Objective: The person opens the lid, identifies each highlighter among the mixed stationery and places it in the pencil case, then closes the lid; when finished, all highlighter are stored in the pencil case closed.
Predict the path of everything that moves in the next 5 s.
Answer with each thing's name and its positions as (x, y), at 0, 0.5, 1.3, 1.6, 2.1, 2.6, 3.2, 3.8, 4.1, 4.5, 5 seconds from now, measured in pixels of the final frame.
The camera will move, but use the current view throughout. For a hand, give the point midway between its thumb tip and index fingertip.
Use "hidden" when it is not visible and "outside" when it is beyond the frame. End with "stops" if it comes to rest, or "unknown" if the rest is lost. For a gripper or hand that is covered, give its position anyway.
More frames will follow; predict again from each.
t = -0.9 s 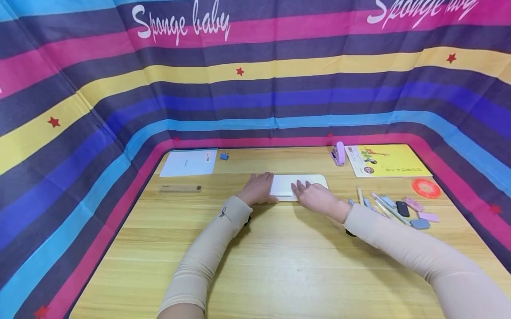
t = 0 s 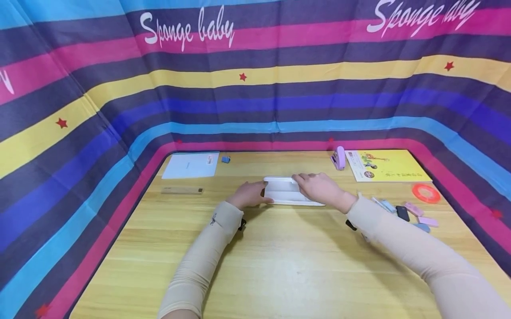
blue highlighter: (363, 226) (363, 226) (363, 226) (363, 226) (363, 226) (363, 226) (363, 226) (361, 222) (358, 221) (334, 195) (313, 187)
right hand: (297, 182) (301, 171) (302, 159) (306, 159) (309, 160) (333, 168) (356, 198) (358, 214) (353, 212) (331, 195) (308, 188)

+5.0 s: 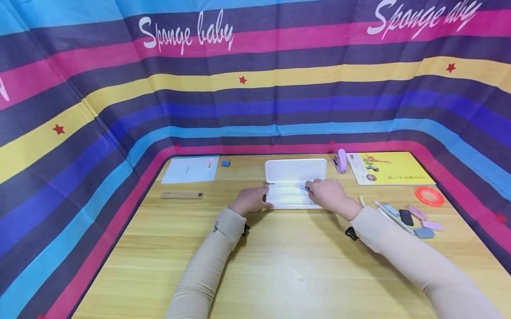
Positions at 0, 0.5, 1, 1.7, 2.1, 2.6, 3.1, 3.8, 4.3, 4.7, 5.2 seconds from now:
blue highlighter: (315, 191) (301, 190) stops
yellow highlighter: (363, 202) (363, 202) (363, 202) (363, 202) (363, 202) hidden hidden (366, 206) (365, 213) (361, 200) (350, 187)
right hand: (310, 191) (297, 192) (292, 193) (294, 195) (306, 187) (341, 193) (358, 201) (367, 197) (365, 209) (363, 197) (348, 182)

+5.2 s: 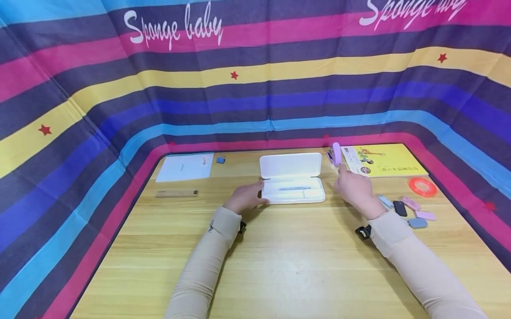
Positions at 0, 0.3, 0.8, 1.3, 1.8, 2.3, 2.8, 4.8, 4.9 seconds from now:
yellow highlighter: (343, 182) (332, 176) (307, 178) (296, 182) stops
right hand: (342, 176) (330, 175) (301, 180) (292, 184) (293, 187) (297, 188) (311, 177) unknown

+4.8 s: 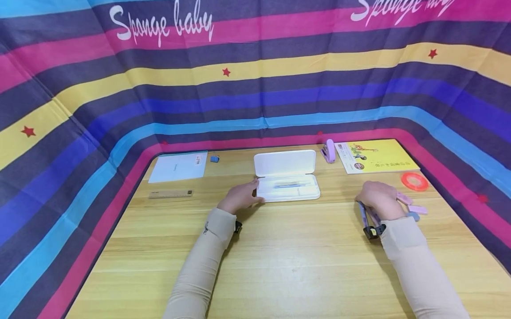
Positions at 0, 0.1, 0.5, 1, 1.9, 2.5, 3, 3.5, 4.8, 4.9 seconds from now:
light blue highlighter: hidden (364, 210) (360, 201) (331, 177) (288, 180) stops
pink highlighter: (372, 210) (372, 210) (372, 210) (372, 210) (372, 210) (372, 210) hidden hidden (375, 223) (375, 223)

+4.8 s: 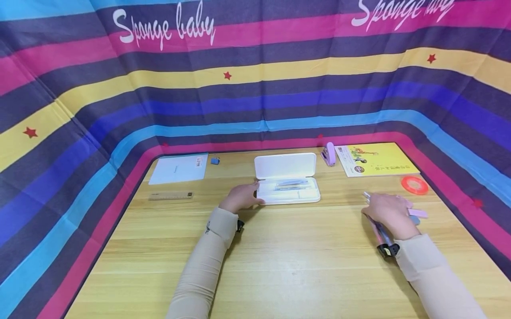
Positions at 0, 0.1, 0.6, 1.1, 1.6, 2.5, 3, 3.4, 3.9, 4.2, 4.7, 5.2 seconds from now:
pink highlighter: (374, 226) (374, 226) (373, 220) (343, 192) (310, 180) (286, 181) (288, 183) (293, 186) stops
right hand: (373, 216) (373, 216) (365, 203) (338, 188) (301, 179) (277, 185) (281, 182) (296, 180) (331, 184) (355, 194) (373, 202) (369, 204)

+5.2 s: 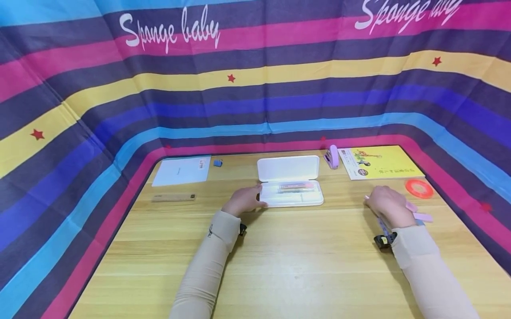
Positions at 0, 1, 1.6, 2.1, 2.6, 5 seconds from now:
pale green highlighter: (383, 213) (362, 190) (320, 184) (296, 186) (292, 187) (296, 185)
right hand: (373, 207) (352, 185) (312, 184) (288, 189) (282, 192) (379, 214)

